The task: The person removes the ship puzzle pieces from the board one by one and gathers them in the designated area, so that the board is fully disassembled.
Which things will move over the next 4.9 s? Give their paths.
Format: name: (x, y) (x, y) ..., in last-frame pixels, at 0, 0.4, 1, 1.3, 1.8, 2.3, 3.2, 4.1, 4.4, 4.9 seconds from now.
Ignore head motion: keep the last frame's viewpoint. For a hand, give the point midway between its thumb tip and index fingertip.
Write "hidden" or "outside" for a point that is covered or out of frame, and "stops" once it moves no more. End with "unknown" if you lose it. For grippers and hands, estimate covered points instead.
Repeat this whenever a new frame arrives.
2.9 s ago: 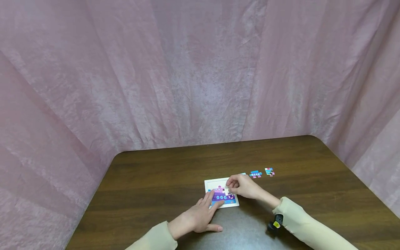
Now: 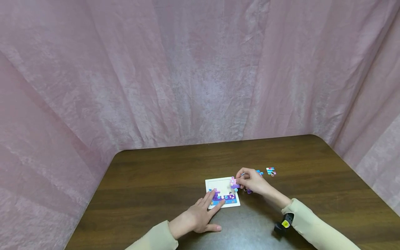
pink and purple puzzle piece: (234, 184) (239, 183) (245, 184) (248, 184) (252, 185) (255, 186) (263, 187) stops
right hand: (234, 180) (239, 178) (243, 179) (247, 178) (251, 179) (254, 180) (262, 182) (259, 180) (252, 182) (241, 185)

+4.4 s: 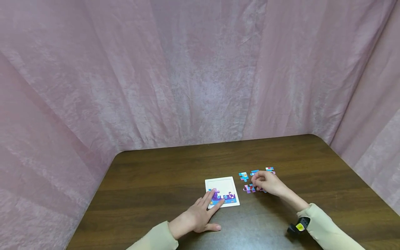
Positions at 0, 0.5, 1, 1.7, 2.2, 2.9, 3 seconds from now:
right hand: (251, 182) (241, 185) (234, 187) (229, 190) (227, 190) stops

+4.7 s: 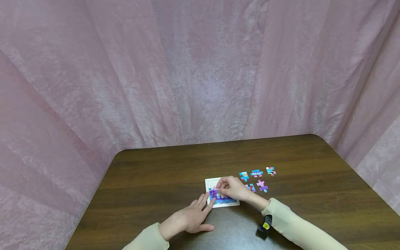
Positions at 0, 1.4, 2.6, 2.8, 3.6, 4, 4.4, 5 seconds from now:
purple, pink and blue edge puzzle piece: (214, 192) (221, 190) (235, 184) (238, 184) (248, 181) (251, 180) (255, 179) (266, 180)
right hand: (216, 189) (224, 187) (238, 182) (240, 181) (249, 179) (253, 178) (256, 177) (267, 177)

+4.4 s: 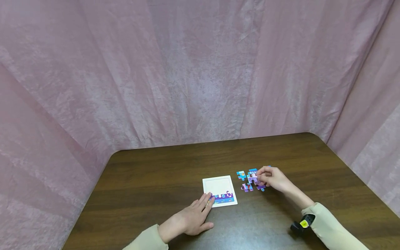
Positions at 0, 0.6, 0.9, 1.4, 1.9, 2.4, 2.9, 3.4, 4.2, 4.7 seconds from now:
purple, pink and blue edge puzzle piece: (252, 178) (263, 179) (267, 180) (272, 181) stops
right hand: (254, 176) (264, 176) (269, 176) (274, 178) (276, 179) (275, 179) (276, 179) (276, 179) (275, 178) (264, 176)

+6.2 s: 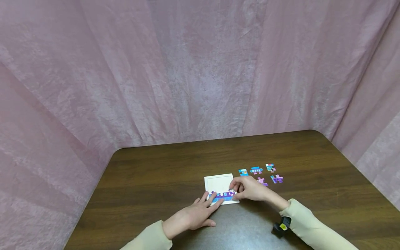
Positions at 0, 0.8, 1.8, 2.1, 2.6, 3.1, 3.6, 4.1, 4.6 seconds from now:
corner puzzle piece with lifebuoy: (231, 195) (231, 194) (244, 191) (248, 194) (253, 199) stops
right hand: (230, 194) (229, 190) (241, 186) (244, 187) (250, 192) (252, 196) (251, 194) (252, 194) (248, 189)

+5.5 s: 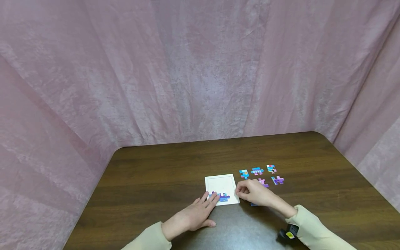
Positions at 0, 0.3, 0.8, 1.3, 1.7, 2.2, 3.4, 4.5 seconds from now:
right hand: (235, 194) (234, 195) (229, 195) (225, 196) (223, 197) (223, 197) (222, 197) (226, 193)

